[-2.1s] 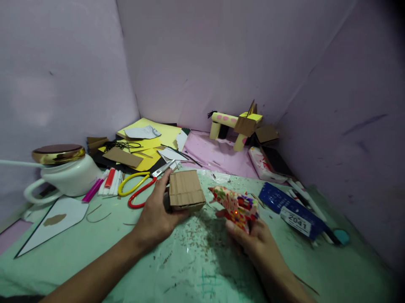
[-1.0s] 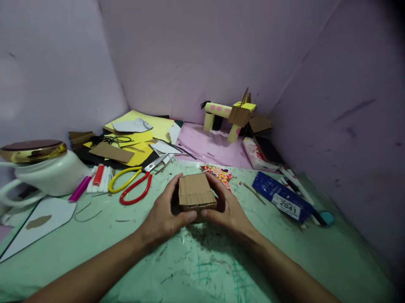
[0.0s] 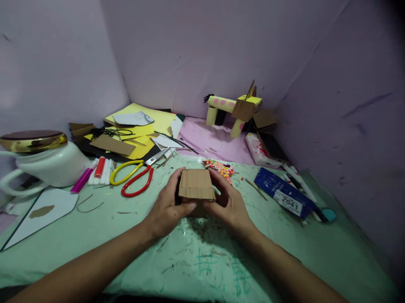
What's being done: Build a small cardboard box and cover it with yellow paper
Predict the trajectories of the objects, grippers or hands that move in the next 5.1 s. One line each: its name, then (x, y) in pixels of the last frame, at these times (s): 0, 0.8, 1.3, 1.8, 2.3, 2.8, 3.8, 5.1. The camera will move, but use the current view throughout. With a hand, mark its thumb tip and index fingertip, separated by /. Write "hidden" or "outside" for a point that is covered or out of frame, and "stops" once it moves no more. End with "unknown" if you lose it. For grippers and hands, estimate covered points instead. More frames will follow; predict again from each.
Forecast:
small cardboard box: (196, 189) (196, 190) (198, 190) (200, 188) (197, 196) (197, 197) (200, 199) (212, 196)
left hand: (198, 202)/(186, 168) (199, 201)/(185, 168) (187, 193)/(181, 164) (204, 174)/(199, 167) (199, 171)/(190, 167) (200, 167)/(193, 174) (202, 170)/(199, 178) (221, 175)/(207, 177)
right hand: (202, 202)/(205, 169) (208, 202)/(206, 169) (207, 205)/(206, 172) (209, 194)/(210, 176) (209, 195)/(209, 178) (209, 194)/(204, 177) (207, 194)/(203, 178) (250, 184)/(249, 162)

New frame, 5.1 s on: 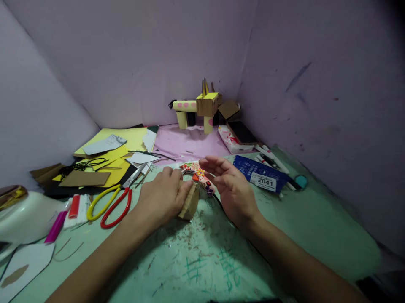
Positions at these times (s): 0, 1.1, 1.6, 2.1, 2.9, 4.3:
small cardboard box: (188, 202) (191, 200) (186, 205) (183, 207) (184, 210) (186, 211)
floral patterned glue gun: (198, 174) (196, 170) (198, 171) (233, 135) (232, 205) (232, 206)
left hand: (190, 180)/(182, 184) (192, 179)/(182, 186) (187, 183)/(179, 189) (183, 184)/(177, 190) (185, 187)/(179, 190) (188, 188)/(181, 193)
right hand: (212, 182)/(206, 161) (210, 179)/(203, 170) (201, 183)/(210, 187) (225, 165)/(223, 157) (234, 228)/(219, 208) (232, 229)/(222, 223)

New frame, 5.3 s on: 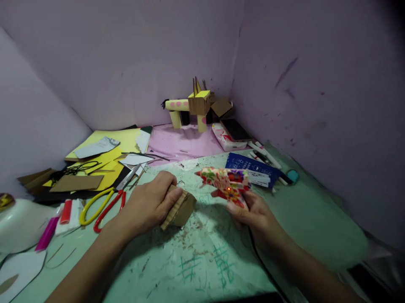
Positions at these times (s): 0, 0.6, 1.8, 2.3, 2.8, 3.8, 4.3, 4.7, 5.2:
small cardboard box: (179, 210) (179, 205) (173, 205) (174, 205) (174, 206) (172, 204) (167, 203) (162, 196) (165, 204)
floral patterned glue gun: (227, 183) (188, 162) stops
left hand: (181, 188)/(175, 192) (176, 184)/(175, 189) (183, 184)/(172, 189) (184, 185)/(172, 189) (182, 185)/(171, 189) (172, 174)/(169, 182) (167, 227)/(143, 177) (166, 214)/(145, 175) (160, 211)/(152, 177)
right hand: (224, 203)/(219, 197) (193, 169)/(196, 168) (181, 190)/(184, 187) (182, 190)/(184, 187) (187, 192)/(182, 187) (173, 224)/(173, 184) (172, 231)/(174, 180) (194, 196)/(181, 175) (184, 197)/(178, 175)

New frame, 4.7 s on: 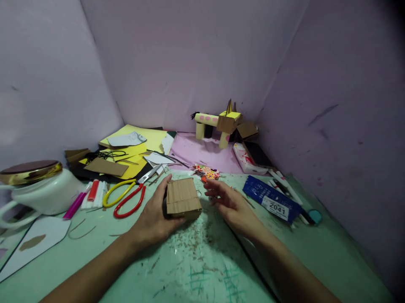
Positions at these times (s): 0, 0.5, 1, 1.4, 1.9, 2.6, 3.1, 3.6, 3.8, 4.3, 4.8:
small cardboard box: (184, 199) (188, 207) (194, 216) (195, 217) (194, 222) (195, 221) (196, 224) (196, 221) (192, 208) stops
left hand: (185, 217)/(171, 175) (187, 212)/(177, 178) (189, 211)/(187, 192) (191, 209)/(191, 198) (188, 207)/(189, 202) (187, 211)/(190, 201) (187, 218)/(198, 201) (186, 218)/(193, 201) (180, 216)/(187, 213) (179, 227)/(185, 194) (176, 224)/(184, 195)
right hand: (213, 208)/(205, 184) (213, 205)/(206, 183) (200, 232)/(198, 198) (200, 227)/(200, 200) (197, 229)/(199, 202) (199, 227)/(199, 202) (202, 230)/(201, 204) (201, 227)/(203, 203) (200, 227)/(199, 213) (205, 230)/(200, 196) (264, 185)/(265, 185)

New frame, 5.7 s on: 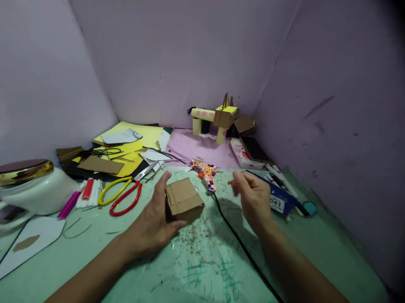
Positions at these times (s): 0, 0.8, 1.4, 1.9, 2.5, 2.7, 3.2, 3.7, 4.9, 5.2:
small cardboard box: (184, 201) (185, 207) (188, 207) (190, 208) (185, 195) (186, 195) (185, 192) (193, 204) (190, 196) (189, 197)
left hand: (183, 220)/(169, 172) (189, 208)/(177, 175) (182, 223)/(181, 180) (185, 223)/(181, 186) (177, 207)/(170, 177) (175, 207)/(172, 178) (175, 205)/(174, 180) (184, 208)/(169, 178) (190, 216)/(193, 188) (182, 204)/(190, 183)
right hand: (230, 176)/(232, 185) (197, 224)/(195, 183) (195, 233)/(200, 178) (200, 222)/(198, 186) (200, 204)/(201, 183) (201, 204)/(197, 190) (206, 200)/(196, 191) (233, 203)/(203, 173) (189, 224)/(199, 177) (207, 214)/(195, 176)

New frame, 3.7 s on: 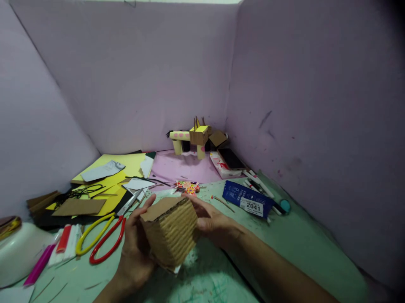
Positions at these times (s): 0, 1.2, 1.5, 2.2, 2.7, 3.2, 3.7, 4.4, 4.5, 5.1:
small cardboard box: (170, 231) (169, 223) (167, 224) (169, 214) (172, 224) (179, 225) (177, 228) (173, 226) (177, 232) (167, 228)
left hand: (168, 237)/(147, 208) (171, 245)/(174, 212) (161, 233)/(171, 207) (156, 231)/(157, 216) (168, 252)/(164, 209) (174, 258)/(168, 208) (171, 256)/(166, 209) (164, 248)/(156, 209) (164, 253)/(159, 215) (168, 246)/(161, 204)
right hand: (201, 223)/(180, 196) (171, 254)/(178, 200) (181, 239)/(173, 201) (181, 234)/(179, 206) (175, 247)/(188, 191) (172, 256)/(188, 189) (172, 256)/(185, 189) (190, 229)/(189, 187) (189, 224)/(185, 190) (180, 252)/(183, 192)

